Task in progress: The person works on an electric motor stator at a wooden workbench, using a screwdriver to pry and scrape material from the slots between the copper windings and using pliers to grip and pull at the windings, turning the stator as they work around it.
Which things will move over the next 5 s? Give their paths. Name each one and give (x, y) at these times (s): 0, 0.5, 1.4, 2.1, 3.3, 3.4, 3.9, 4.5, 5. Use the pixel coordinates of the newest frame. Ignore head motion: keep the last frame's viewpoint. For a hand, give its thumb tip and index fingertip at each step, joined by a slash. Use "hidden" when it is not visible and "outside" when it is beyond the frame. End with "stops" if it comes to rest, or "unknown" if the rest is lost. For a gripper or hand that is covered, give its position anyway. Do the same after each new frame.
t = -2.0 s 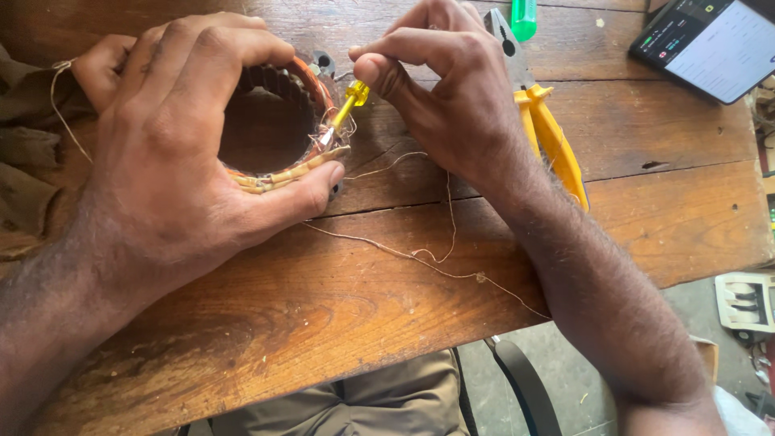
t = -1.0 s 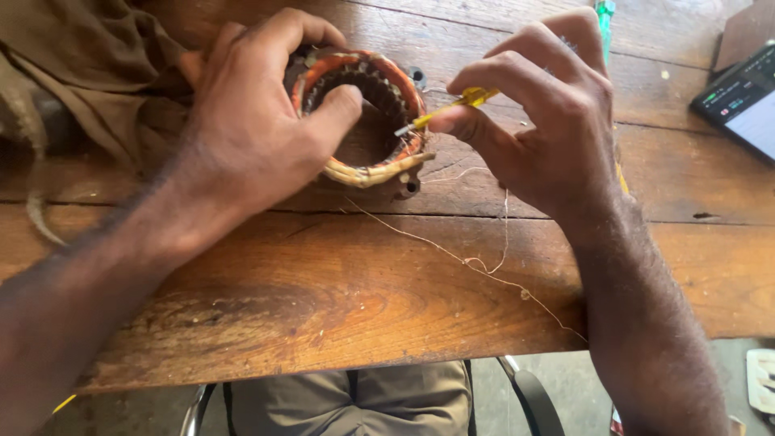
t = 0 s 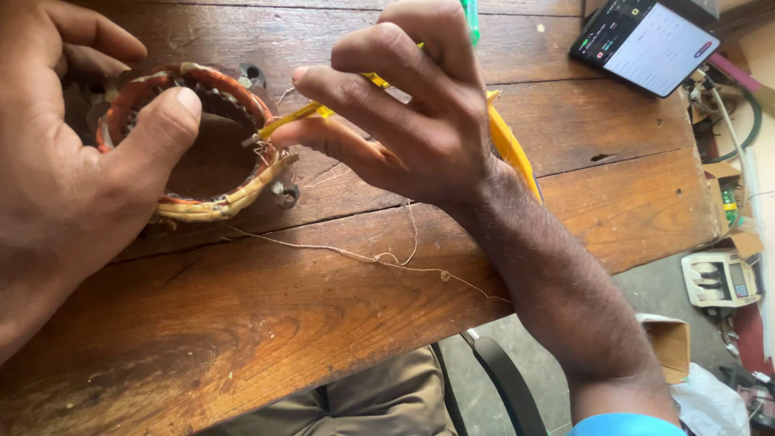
motor stator with copper windings: (194, 143) (205, 140) (196, 140) (214, 131) (248, 156) stops
yellow screwdriver: (333, 102) (350, 86) (289, 193) (434, 22) (422, 112) (421, 116) (414, 104) (425, 115) (406, 120)
left hand: (182, 111)/(118, 61) (242, 168)/(206, 110) (271, 193)/(238, 92) (277, 191)/(215, 40) (298, 217)/(258, 91) (297, 218)/(255, 93) (297, 215)/(251, 96) (291, 216)/(260, 124) (291, 215)/(248, 123)
right hand: (310, 153)/(320, 88) (285, 132)/(316, 71) (235, 212)/(191, 221) outside (470, 66)/(438, 75) (469, 68)/(436, 75) (463, 62)/(427, 67) (501, 65)/(456, 74) (447, 83)/(436, 75)

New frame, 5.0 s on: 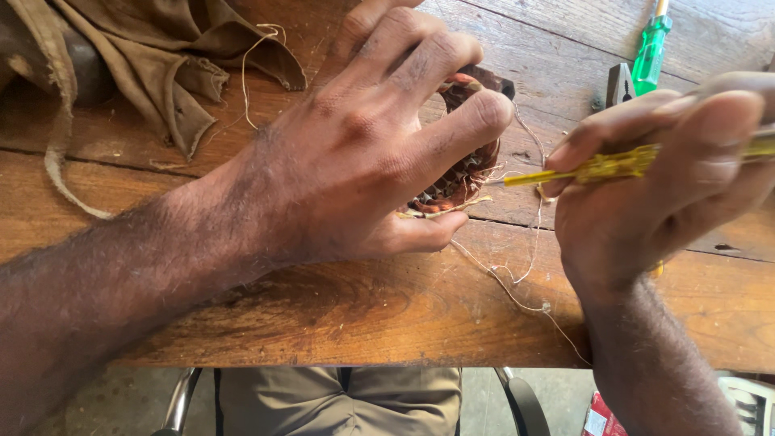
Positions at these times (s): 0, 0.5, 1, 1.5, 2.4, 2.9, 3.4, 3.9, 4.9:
motor stator with copper windings: (443, 143) (444, 144) (445, 145) (445, 145) (432, 137) (426, 149) (417, 147) (417, 147) (429, 162)
yellow screwdriver: (624, 163) (633, 188) (633, 186) (627, 192) (646, 149) (682, 97) (649, 170) (617, 173) (593, 164)
left hand: (452, 210)/(485, 121) (449, 216)/(491, 124) (449, 214)/(495, 123) (449, 214)/(493, 123) (440, 217)/(469, 124) (436, 213)/(449, 182) (443, 219)/(430, 208) (401, 145)/(376, 130) (441, 234)/(482, 123)
right hand: (726, 149)/(662, 130) (747, 198)/(678, 155) (741, 187)/(670, 152) (715, 194)/(660, 155) (722, 160)/(706, 101) (656, 101)/(771, 69) (633, 136)/(735, 105) (596, 133)/(679, 105) (639, 136)/(616, 135)

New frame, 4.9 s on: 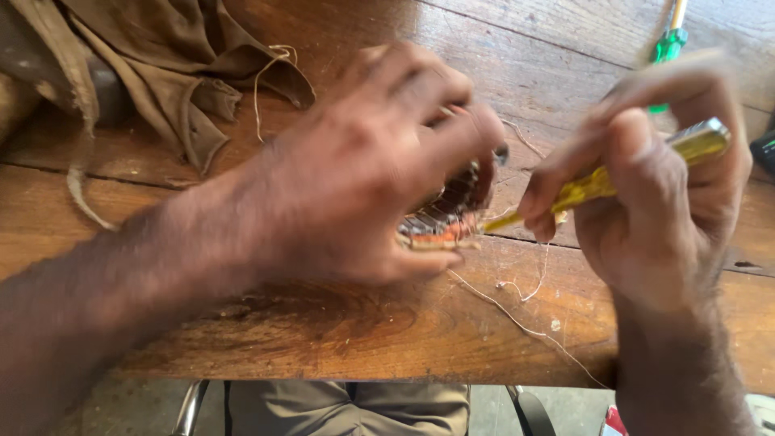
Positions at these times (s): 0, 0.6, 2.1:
motor stator with copper windings: (436, 179) (472, 200) (504, 253)
yellow screwdriver: (603, 182) (684, 236) (584, 355)
left hand: (448, 251)/(489, 142) (453, 193)/(470, 202) (485, 281)/(556, 286)
right hand: (651, 155)/(627, 153) (745, 231)/(695, 213) (540, 302)/(578, 314)

